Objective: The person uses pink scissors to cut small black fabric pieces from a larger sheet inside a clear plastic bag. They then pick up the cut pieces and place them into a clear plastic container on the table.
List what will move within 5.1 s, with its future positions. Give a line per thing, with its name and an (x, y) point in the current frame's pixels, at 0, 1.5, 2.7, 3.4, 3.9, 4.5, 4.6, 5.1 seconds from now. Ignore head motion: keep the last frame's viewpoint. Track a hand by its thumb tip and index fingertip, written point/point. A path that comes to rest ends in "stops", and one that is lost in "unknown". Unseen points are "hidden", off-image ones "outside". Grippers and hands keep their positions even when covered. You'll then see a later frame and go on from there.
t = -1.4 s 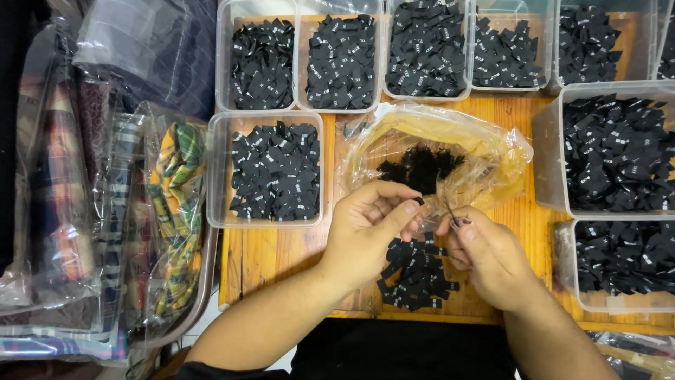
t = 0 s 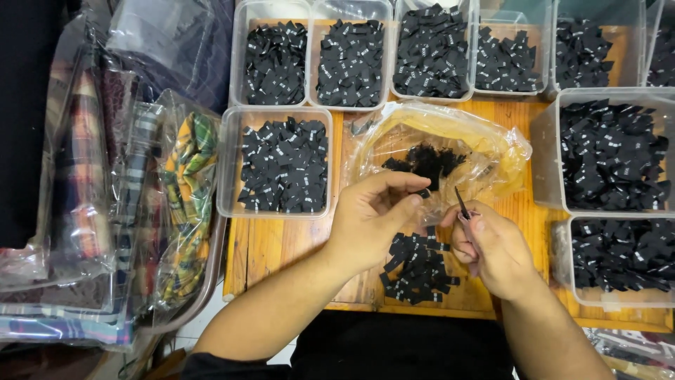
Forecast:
pink thread snips: (465, 214) (452, 224) (453, 220) (452, 216) stops
small black fabric label: (423, 193) (433, 204) (445, 203) (448, 198) stops
left hand: (423, 199)/(423, 179) (427, 207)/(430, 199) (441, 204)/(443, 205) (446, 200)/(447, 202) (445, 199)/(446, 202) (442, 202)/(443, 202) (442, 203)/(444, 205) (442, 200)/(443, 199)
right hand: (475, 215)/(442, 224) (451, 234)/(443, 234) (453, 228)/(443, 239) (455, 223)/(446, 242) (454, 221)/(445, 242) (454, 223)/(446, 245) (454, 222)/(446, 244) (459, 217)/(444, 246)

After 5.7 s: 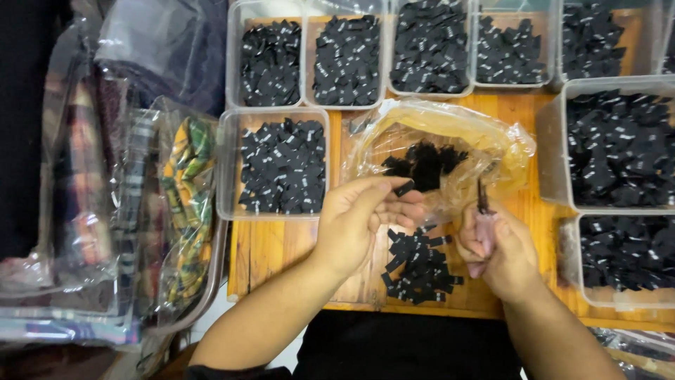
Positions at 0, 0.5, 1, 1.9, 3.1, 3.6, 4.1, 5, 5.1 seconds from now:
pink thread snips: (483, 214) (489, 212) (486, 214) (470, 225) (462, 215) (457, 213) (454, 215) (448, 211) (448, 211)
small black fabric label: (404, 189) (300, 182) hidden hidden hidden hidden hidden hidden hidden
left hand: (388, 184)/(410, 179) (298, 186)/(303, 176) (310, 191)/(313, 172) (384, 250)/(388, 249) (439, 193)/(446, 192) (441, 193)/(445, 190) (443, 201)/(447, 197) (438, 199)/(441, 201) (438, 200)/(441, 200)
right hand: (500, 217)/(466, 228) (474, 216)/(469, 227) (474, 219)/(455, 212) (459, 232)/(440, 216) (469, 216)/(453, 228) (465, 216)/(447, 229) (458, 222)/(447, 232) (452, 220)/(438, 231) (454, 220)/(439, 232)

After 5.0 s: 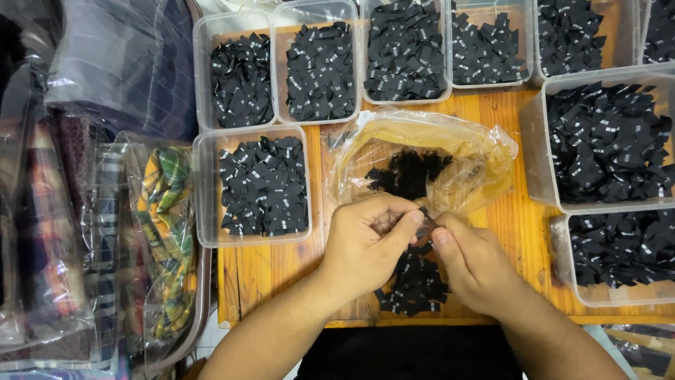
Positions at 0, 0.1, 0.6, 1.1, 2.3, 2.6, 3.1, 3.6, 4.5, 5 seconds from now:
pink thread snips: (433, 224) (433, 224) (435, 228) (448, 223) (437, 227) (437, 227) (435, 226) (433, 226) (429, 221) (441, 223)
small black fabric label: (423, 211) (423, 211) (423, 212) (405, 202) (425, 212) (426, 213) (425, 212) (424, 211) (417, 205) (416, 201)
left hand: (419, 217)/(423, 218) (420, 218)/(423, 217) (419, 219)/(422, 218) (404, 206)/(400, 193) (422, 218)/(412, 202) (424, 219)/(414, 204) (422, 218)/(415, 204) (421, 217)/(413, 203) (418, 213)/(409, 201) (414, 209)/(408, 197)
right hand: (438, 235)/(425, 245) (439, 234)/(427, 246) (442, 238)/(429, 247) (452, 231)/(445, 253) (440, 238)/(431, 243) (439, 239)/(430, 246) (438, 238)/(431, 245) (436, 237)/(430, 251) (434, 231)/(434, 255) (448, 225)/(442, 253)

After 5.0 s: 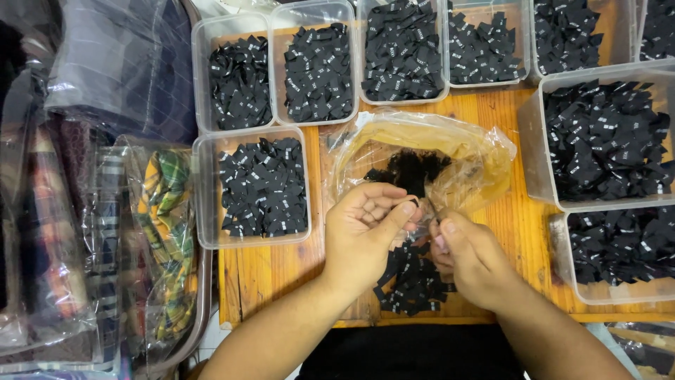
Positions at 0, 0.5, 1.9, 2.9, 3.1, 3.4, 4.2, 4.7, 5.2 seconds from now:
pink thread snips: (439, 222) (462, 218) (470, 218) (448, 223) (441, 227) (437, 233) (439, 237) (446, 234) (456, 231)
small black fabric label: hidden hidden hidden hidden hidden (281, 216) (288, 175) (301, 106) hidden
left hand: (412, 208)/(405, 196) (387, 202)/(403, 187) (355, 104)/(358, 87) (273, 184)/(285, 172) (267, 224)/(279, 213) (278, 223)/(280, 211) (276, 181)/(280, 186) (293, 111)/(299, 104) (314, 131)/(323, 117)
right hand: (446, 224)/(440, 252) (472, 216)/(446, 244) (479, 230)/(448, 221) (446, 239)/(435, 231) (442, 240)/(424, 239) (438, 249)/(421, 247) (440, 254)/(420, 243) (443, 253)/(423, 242) (457, 252)/(432, 238)

